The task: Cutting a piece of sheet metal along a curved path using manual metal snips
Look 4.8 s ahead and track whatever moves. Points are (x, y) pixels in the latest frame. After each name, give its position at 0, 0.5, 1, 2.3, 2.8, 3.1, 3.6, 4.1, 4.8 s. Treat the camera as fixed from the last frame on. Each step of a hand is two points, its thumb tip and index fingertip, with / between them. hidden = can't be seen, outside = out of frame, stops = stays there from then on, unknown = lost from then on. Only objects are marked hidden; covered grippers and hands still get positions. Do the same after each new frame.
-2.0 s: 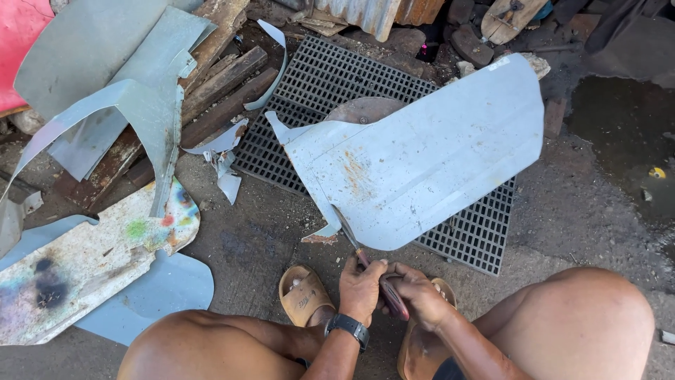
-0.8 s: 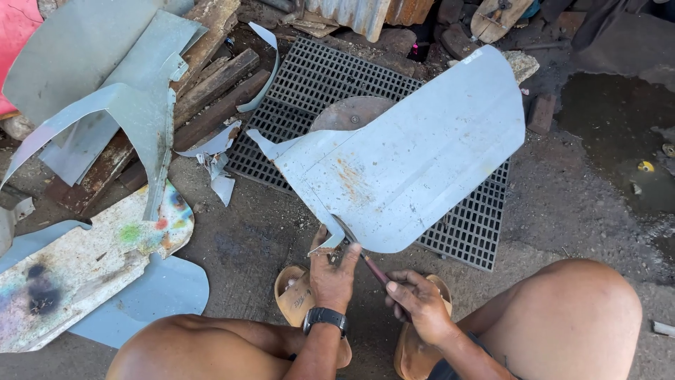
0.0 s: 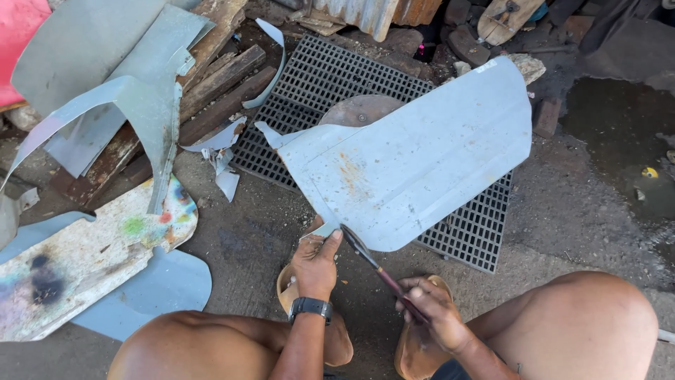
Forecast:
light blue sheet metal panel with a rusty edge: (409, 160) (409, 159) (409, 156) (415, 154) (416, 146) (414, 147) (414, 145) (403, 154) (405, 158)
metal snips with dark red handles: (384, 275) (381, 264) (368, 257) (373, 261) (385, 257) (386, 257) (386, 256) (420, 286) (398, 293)
left hand: (338, 237)/(324, 221) (338, 234)/(333, 224) (329, 227)/(326, 221) (330, 245)/(326, 243) (332, 221)/(335, 225) (330, 214)/(331, 217) (335, 204)/(331, 210) (330, 201)/(329, 196) (323, 204)/(334, 197)
right hand: (414, 290)/(399, 286) (406, 288)/(391, 269) (382, 278)/(371, 263) (382, 282)/(379, 269) (396, 279)/(392, 262) (397, 280)/(392, 262) (398, 280)/(392, 264) (448, 320)/(428, 297) (395, 312)/(402, 292)

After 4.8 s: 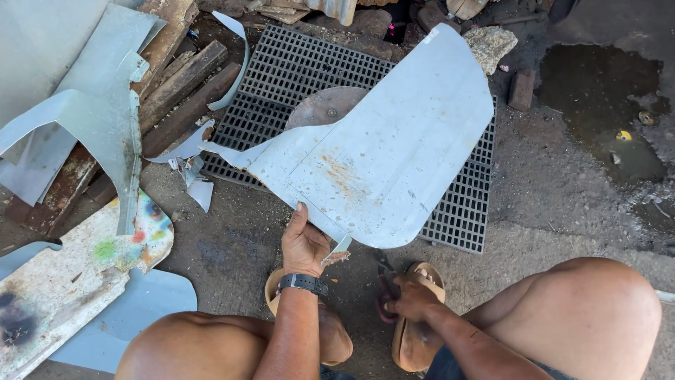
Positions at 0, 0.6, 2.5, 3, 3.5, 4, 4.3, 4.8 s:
light blue sheet metal panel with a rusty edge: (380, 150) (372, 156) (632, 27) (222, 147) (211, 126) (217, 119) (223, 119) (223, 117)
left hand: (299, 207)/(310, 198) (302, 209)/(311, 199) (361, 150)/(366, 152) (252, 193)/(262, 188) (210, 184)/(234, 191) (223, 174)/(257, 199) (252, 182)/(251, 174) (251, 181)/(254, 188)
right hand: (386, 307)/(391, 285) (383, 306)/(385, 278) outside (412, 188)/(401, 188) (417, 202)/(417, 203) (406, 169)/(414, 167) (409, 170)/(411, 173) (419, 168)/(416, 175)

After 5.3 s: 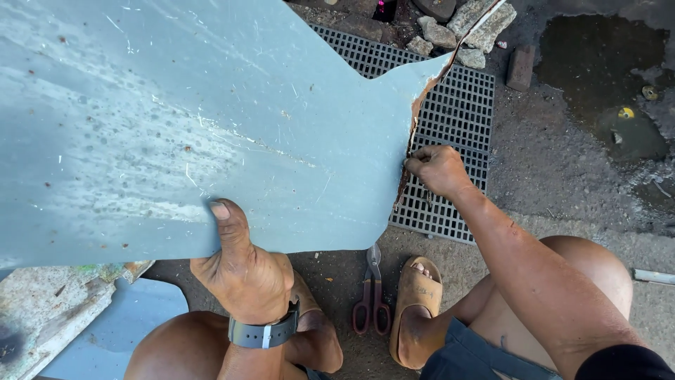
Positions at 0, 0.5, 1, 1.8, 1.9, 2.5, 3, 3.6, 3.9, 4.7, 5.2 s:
light blue sheet metal panel with a rusty edge: (190, 127) (186, 122) (188, 116) (196, 117) (195, 114) (199, 116) (198, 116) (198, 116) (194, 120) stops
left hand: (220, 209)/(214, 192) (216, 204)/(212, 209) (226, 211)/(205, 196) (265, 229)/(195, 202) (249, 218)/(196, 202) (251, 224)/(200, 204) (239, 222)/(191, 206) (240, 235)/(182, 204) (234, 240)/(173, 202) (230, 230)/(164, 198) (238, 222)/(173, 201)
right hand: (407, 161)/(408, 166) (412, 161)/(407, 166) (407, 145)/(416, 155) (418, 148)/(417, 153) (418, 141)/(418, 150) (421, 150)/(422, 156) (414, 128)/(423, 142) (424, 133)/(422, 137) (409, 140)/(408, 152) (408, 150)/(416, 164) (399, 187)/(410, 199)

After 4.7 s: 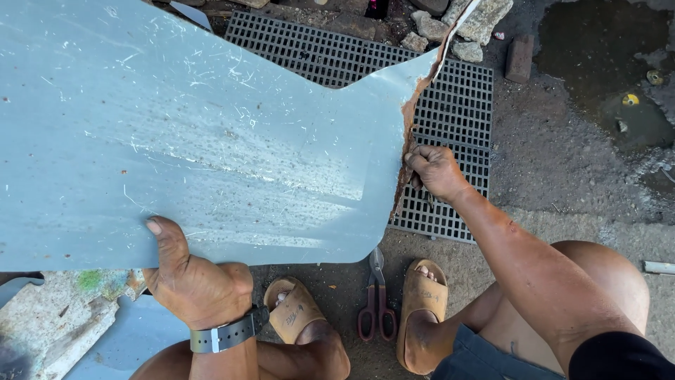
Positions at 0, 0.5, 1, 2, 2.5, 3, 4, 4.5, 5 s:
light blue sheet metal panel with a rusty edge: (179, 139) (180, 141) (177, 135) (180, 162) (207, 127) (318, 102) (306, 107) (344, 127) (348, 133)
left hand: (224, 253)/(154, 227) (231, 246)/(162, 230) (180, 225)/(152, 215) (161, 217)/(183, 224) (182, 198)/(209, 200) (244, 165)/(251, 164) (270, 222)/(280, 189) (307, 195)/(315, 196) (266, 198)/(277, 195)
right hand: (406, 157)/(414, 172) (398, 196)/(410, 208) (399, 195)/(404, 207) (411, 189)/(412, 193) (453, 167)/(459, 166) (559, 144)/(566, 147) (361, 176)/(357, 150) (332, 222)/(331, 200) (357, 289)/(355, 274)

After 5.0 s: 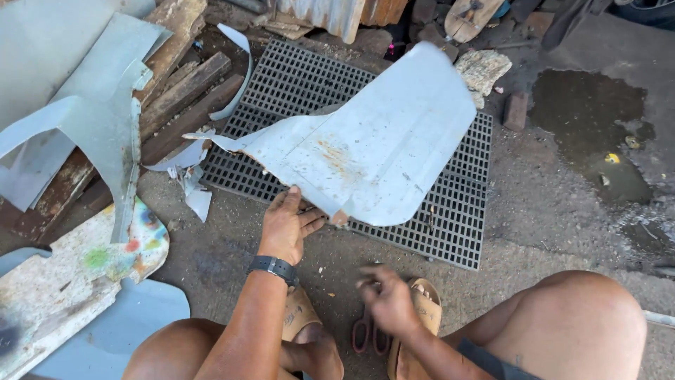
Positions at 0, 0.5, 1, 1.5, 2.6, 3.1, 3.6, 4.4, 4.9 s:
metal snips with dark red handles: (370, 327) (374, 304) (373, 310) (403, 268) (360, 303) (381, 303) (367, 272) (355, 271) (354, 267)
left hand: (295, 188)/(303, 189) (289, 215)/(279, 216) (261, 200)/(260, 202) (322, 204)/(320, 197) (345, 261)/(327, 242) (312, 278)/(292, 272) (300, 259)/(293, 246) (292, 261)/(305, 256) (294, 263)/(300, 253)
right hand: (364, 285)/(362, 272) (366, 314)/(383, 306) (366, 316)/(385, 307) (405, 265)/(407, 262) (403, 323)/(371, 320) (422, 348)/(389, 320) (386, 285)/(383, 294) (361, 298)/(360, 280) (362, 291)/(359, 276)

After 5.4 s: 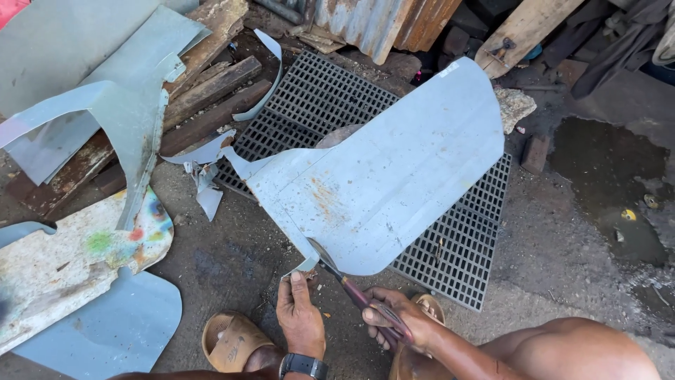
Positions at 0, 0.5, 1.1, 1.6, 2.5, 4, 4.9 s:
left hand: (297, 279)/(304, 269) (311, 278)/(301, 270) (313, 257)/(295, 251) (300, 258)/(305, 253) (310, 260)/(296, 245) (296, 245)/(301, 240) (298, 245)/(303, 241)
right hand: (365, 316)/(360, 307) (361, 314)/(358, 307) (358, 317)/(355, 307) (361, 322)/(357, 312) (362, 319)/(357, 307) (378, 313)/(365, 301) (370, 312)/(361, 305)

